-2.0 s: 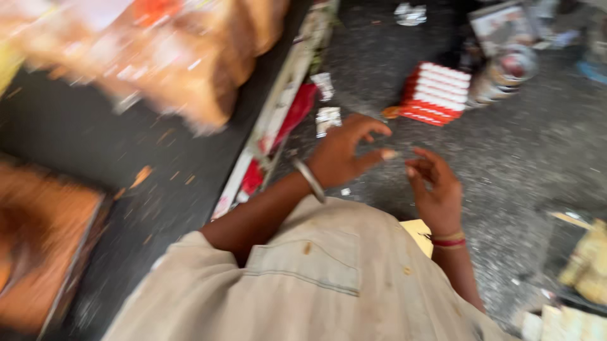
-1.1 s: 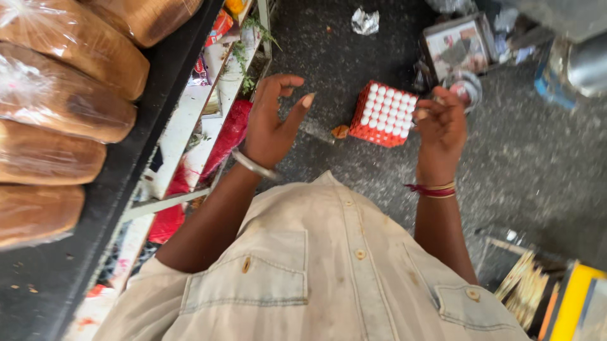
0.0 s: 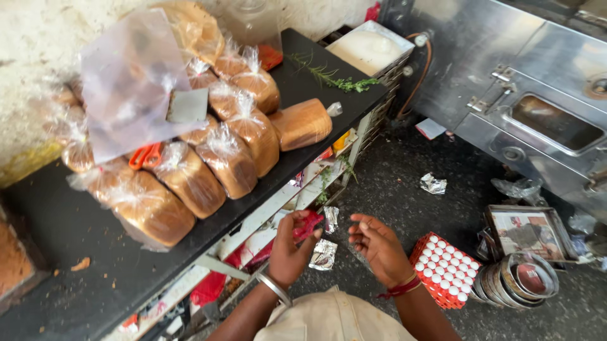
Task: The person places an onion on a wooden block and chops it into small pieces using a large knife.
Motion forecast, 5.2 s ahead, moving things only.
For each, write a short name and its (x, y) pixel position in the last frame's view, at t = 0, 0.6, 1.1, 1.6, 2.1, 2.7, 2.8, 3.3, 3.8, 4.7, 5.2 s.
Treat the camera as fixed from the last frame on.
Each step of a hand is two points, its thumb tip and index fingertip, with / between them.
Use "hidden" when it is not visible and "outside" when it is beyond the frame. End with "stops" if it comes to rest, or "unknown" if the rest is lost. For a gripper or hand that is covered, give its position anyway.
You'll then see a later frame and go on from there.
left hand: (319, 234)/(306, 215) (293, 219)/(292, 211) (300, 193)/(285, 203) (289, 182)/(277, 196) (280, 173)/(264, 157) (278, 163)/(272, 148) (282, 159)/(276, 143) (296, 143)/(292, 130) (299, 130)/(293, 118) (323, 130)/(303, 108) (306, 119)/(289, 96)
right hand: (364, 227)/(353, 220) (356, 231)/(347, 224) (353, 208)/(345, 202) (338, 188)/(331, 191) (391, 155)/(357, 134) (399, 158)/(360, 134) (397, 157)/(369, 135) (409, 159)/(384, 142) (371, 127)/(363, 124) (389, 115)/(359, 118) (356, 103)/(337, 101)

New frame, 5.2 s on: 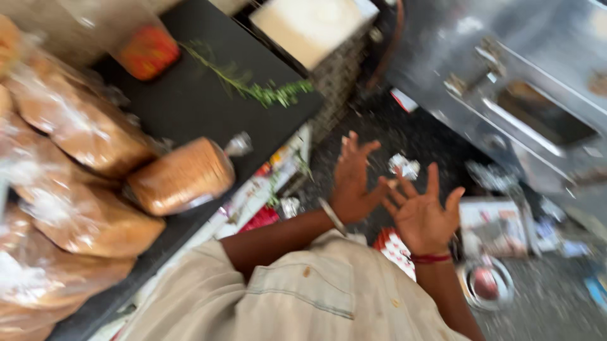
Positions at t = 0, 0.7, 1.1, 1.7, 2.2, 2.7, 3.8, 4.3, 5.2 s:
left hand: (389, 181)/(375, 143) (397, 167)/(368, 139) (411, 178)/(383, 144) (439, 183)/(423, 136) (433, 192)/(438, 143) (438, 208)/(448, 160) (496, 245)/(495, 216) (592, 289)/(592, 306) outside
right hand: (465, 191)/(431, 162) (451, 144)/(427, 146) (452, 153)/(431, 154) (487, 182)/(466, 175) (485, 207)/(469, 193) (485, 236)/(472, 220) (556, 290)/(541, 270) (586, 292)/(577, 274) (579, 330)/(578, 315)

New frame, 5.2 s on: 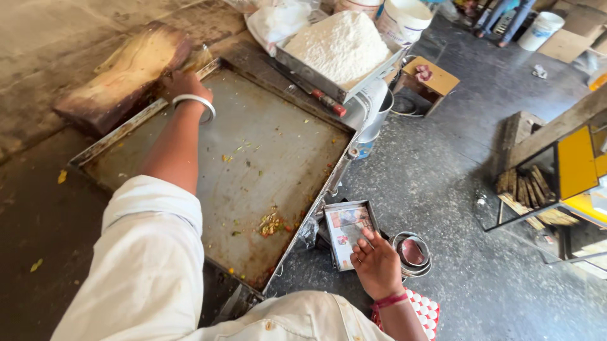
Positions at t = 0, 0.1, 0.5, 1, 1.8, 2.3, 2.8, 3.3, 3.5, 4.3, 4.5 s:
small peeled onion: hidden hidden hidden outside outside outside outside outside outside outside (192, 328)
large square metal baking tray: (223, 170) (223, 170) (223, 170) (223, 170) outside outside stops
wooden chopping block: (123, 78) (123, 78) (123, 78) (123, 78) (123, 78) (123, 78) (151, 88) (137, 107) (135, 143) (169, 277) (172, 271)
yellow-stained clear plastic bag: (196, 59) (196, 59) (196, 59) (196, 59) (196, 59) (196, 59) (196, 59) (160, 123) (133, 151) (108, 207) (108, 207)
left hand: (210, 86)/(200, 76) (206, 87)/(198, 75) (223, 106)/(216, 99) outside outside outside outside outside outside (196, 337)/outside (218, 304)/(185, 295)
right hand: (379, 236)/(365, 234) (382, 238)/(369, 236) (381, 226)/(368, 225) (290, 188)/(303, 161) (228, 326)/(228, 297) (175, 279)/(147, 272) (72, 159)/(63, 124) (84, 193)/(80, 158) (99, 231)/(87, 192) (251, 303)/(236, 253) (236, 301)/(219, 243)

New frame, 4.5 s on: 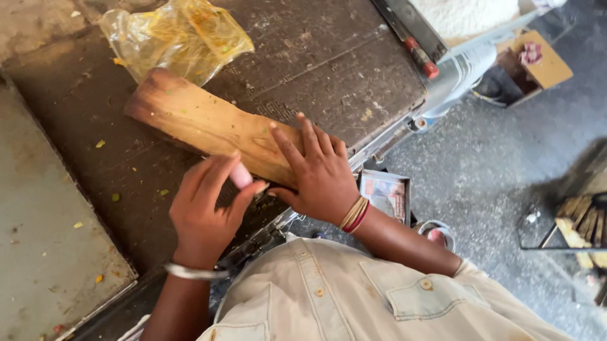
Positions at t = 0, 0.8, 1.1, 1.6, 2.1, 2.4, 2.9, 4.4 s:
small peeled onion: (240, 176) (230, 150) (228, 149) (215, 144) (217, 145) (219, 146) (218, 143) (209, 146)
wooden chopping block: (228, 128) (256, 139) (246, 139) stops
long knife with red handle: (403, 33) (403, 33) (410, 43) (394, 69) (307, 99) (302, 104) (309, 99) (175, 134)
left hand: (259, 182)/(233, 157) (248, 155)/(226, 135) (244, 152)/(228, 135) (231, 147)/(211, 135) (233, 153)/(216, 136) (238, 149)/(219, 138) (231, 148)/(218, 139) (215, 155)/(199, 150)
right hand: (271, 194)/(275, 128) (329, 141)/(331, 85) (415, 76)/(424, 62) (394, 118)/(393, 109) (359, 181)/(339, 182) (331, 174)/(313, 197) (317, 180)/(310, 170) (252, 177)/(237, 136)

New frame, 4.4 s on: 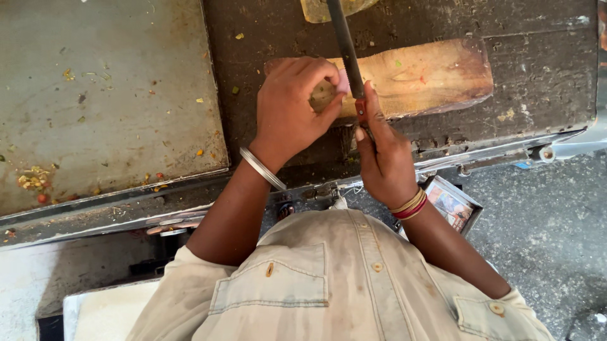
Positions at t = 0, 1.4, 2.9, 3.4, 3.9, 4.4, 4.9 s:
small peeled onion: (342, 81) (355, 81) (360, 30) (360, 45) (360, 58) (359, 71) (352, 66)
long knife with red handle: (347, 52) (400, 13) (401, 55) (410, 61) (411, 67) (388, 48) (376, 35)
left hand: (342, 93)/(333, 81) (345, 90)/(342, 78) (339, 90)/(337, 55) unknown
right hand: (362, 131)/(373, 83) (372, 137)/(389, 86) (392, 122)/(417, 75) (407, 131)/(422, 87) (409, 139)/(425, 94) (399, 133)/(411, 85) (387, 125)/(398, 76)

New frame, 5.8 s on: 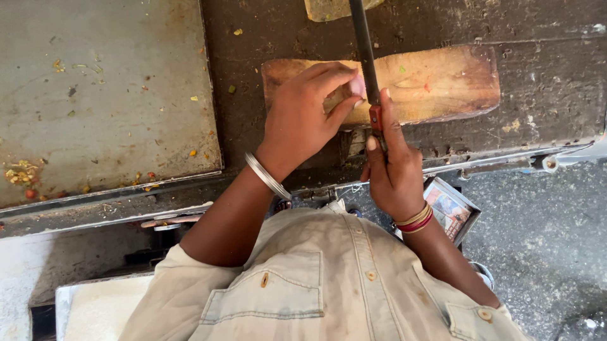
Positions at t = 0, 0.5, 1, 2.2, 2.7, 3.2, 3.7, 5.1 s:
long knife with red handle: (365, 52) (370, 55) (363, 58) (358, 77) (359, 76) (359, 78) (358, 76) (359, 82)
left hand: (358, 99)/(356, 76) (359, 96)/(354, 72) (358, 95)/(356, 75) (355, 93)/(350, 75) (354, 93)/(350, 75) (354, 97)/(345, 84) (352, 93)/(343, 82) (346, 89)/(346, 80)
right hand: (372, 138)/(389, 91) (375, 136)/(394, 91) (370, 139)/(385, 94) (378, 196)/(380, 129) (371, 188)/(378, 123) (374, 187)/(376, 122) (370, 187)/(377, 125) (372, 187)/(375, 119)

